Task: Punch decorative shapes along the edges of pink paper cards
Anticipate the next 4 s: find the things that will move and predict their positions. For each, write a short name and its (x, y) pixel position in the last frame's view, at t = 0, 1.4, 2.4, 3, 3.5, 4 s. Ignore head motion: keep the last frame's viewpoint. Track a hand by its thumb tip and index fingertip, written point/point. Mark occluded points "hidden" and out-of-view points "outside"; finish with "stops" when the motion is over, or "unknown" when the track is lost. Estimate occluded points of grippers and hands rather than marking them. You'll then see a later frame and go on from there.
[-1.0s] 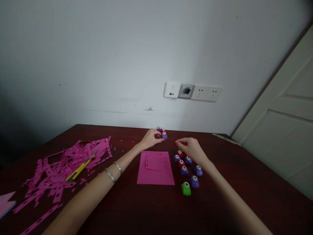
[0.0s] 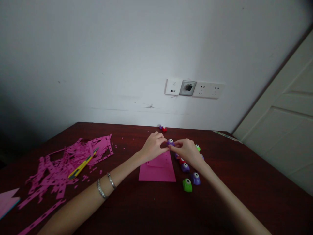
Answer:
purple craft punch: (171, 143) (178, 148) (175, 149) (173, 150) (172, 151) (169, 155)
small pink card with punched edges: (157, 162) (158, 159) (158, 146) (157, 146) (157, 147) (157, 152)
left hand: (170, 148)/(168, 143) (157, 151)/(157, 152) (153, 142)/(155, 142) (153, 141)/(155, 142) (154, 142)/(155, 142) (155, 146)/(156, 146)
right hand: (170, 146)/(172, 150) (179, 151)/(179, 152) (175, 150)/(178, 153) (174, 152)/(178, 155) (172, 153)/(177, 157) (169, 157)/(174, 161)

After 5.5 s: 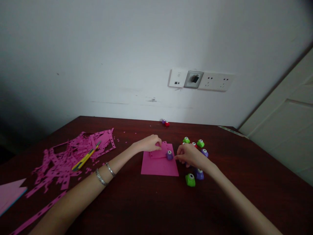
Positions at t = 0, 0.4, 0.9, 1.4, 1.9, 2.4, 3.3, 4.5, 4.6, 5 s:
left hand: (162, 149)/(161, 150) (162, 157)/(161, 150) (161, 158)/(162, 150) (161, 155)/(161, 149) (166, 142)/(161, 146) (163, 160)/(164, 147) (164, 144)/(163, 148) (174, 156)/(165, 161) (173, 156)/(165, 161) (172, 159)/(164, 159)
right hand: (174, 157)/(178, 160) (174, 159)/(175, 160) (172, 159)/(174, 161) (172, 158)/(175, 160) (170, 153)/(179, 157) (172, 163)/(178, 167) (170, 155)/(181, 161) (170, 155)/(178, 158) (170, 155)/(177, 157) (167, 157)/(175, 157)

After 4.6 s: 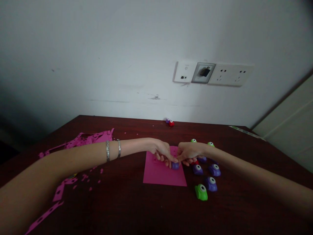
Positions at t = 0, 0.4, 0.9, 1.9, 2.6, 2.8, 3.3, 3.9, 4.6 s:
purple craft punch: (175, 165) (175, 165) (175, 166) (176, 167) (229, 157) (227, 161) (227, 163) stops
left hand: (181, 165)/(170, 169) (179, 167)/(169, 166) (173, 155)/(168, 155) (165, 161)/(164, 157) (164, 152)/(162, 144) (164, 153)/(163, 146) (163, 152)/(163, 150) (168, 155)/(167, 154) (157, 155)/(155, 160)
right hand: (176, 161)/(185, 164) (173, 165)/(183, 164) (174, 162)/(186, 167) (175, 169)/(183, 175) (225, 159)/(236, 165) (226, 164)/(233, 168) (224, 160)/(238, 165) (222, 158)/(234, 164) (195, 140)/(200, 145)

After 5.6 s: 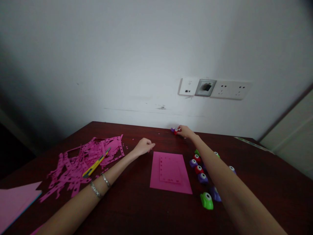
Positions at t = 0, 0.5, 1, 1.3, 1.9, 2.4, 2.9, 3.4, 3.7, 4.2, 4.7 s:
red craft punch: (176, 132) (176, 133) (187, 126) (193, 149) (193, 158) (192, 159) (188, 156) (185, 159) (184, 159) (183, 160) (182, 161)
left hand: (156, 144)/(151, 150) (152, 144)/(149, 150) (153, 145)/(149, 151) (154, 146)/(150, 152) (164, 158)/(159, 157) (165, 159)/(162, 160) (164, 154)/(163, 154) stops
right hand: (176, 134)/(177, 131) (176, 136)/(177, 134) (186, 130)/(186, 129) (193, 153)/(191, 150) (193, 162)/(194, 159) (192, 163)/(191, 159) (189, 159)/(189, 158) (185, 162)/(188, 161) (184, 163)/(186, 161) (182, 164)/(184, 161) (182, 164)/(183, 162)

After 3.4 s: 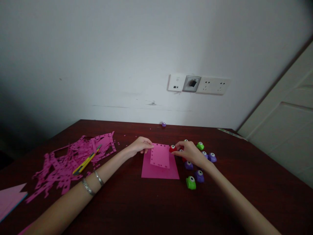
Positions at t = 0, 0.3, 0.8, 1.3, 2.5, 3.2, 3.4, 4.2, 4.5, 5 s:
small pink card with punched edges: (160, 155) (160, 156) (159, 157) (160, 157) (160, 162) stops
red craft punch: (173, 149) (172, 149) (171, 151) (170, 151) (167, 156) stops
left hand: (154, 147)/(153, 148) (154, 147)/(153, 148) (153, 148)/(152, 148) (153, 148)/(152, 149) (153, 153)/(152, 154) (161, 167)/(157, 157) (161, 168)/(157, 158) (170, 149)/(161, 156) (171, 155)/(162, 157) (172, 157)/(163, 159)
right hand: (173, 152)/(176, 151) (172, 153)/(174, 151) (171, 154)/(173, 152) (170, 155)/(172, 152) (169, 160)/(169, 158) (171, 159)/(169, 157) (171, 160)/(169, 156) (166, 156)/(174, 162) (167, 157)/(172, 163) (165, 157)/(170, 161)

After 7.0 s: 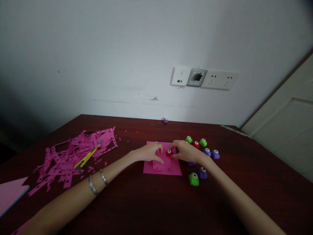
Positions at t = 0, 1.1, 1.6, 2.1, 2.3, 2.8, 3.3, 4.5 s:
small pink card with punched edges: (162, 160) (161, 155) (163, 149) (161, 149) (161, 151) (161, 156) stops
red craft punch: (169, 153) (171, 147) (172, 143) (175, 142) (178, 140) (183, 131) stops
left hand: (164, 163)/(162, 154) (159, 139)/(156, 136) (159, 145)/(155, 147) (158, 145)/(156, 147) (158, 147)/(156, 148) (158, 152)/(156, 146) (157, 154)/(156, 141) unknown
right hand: (173, 155)/(169, 152) (174, 150)/(171, 147) (174, 146)/(174, 143) (178, 144)/(176, 141) (180, 142)/(179, 140) (183, 134)/(185, 134) (183, 134)/(184, 135) (187, 138)/(186, 141)

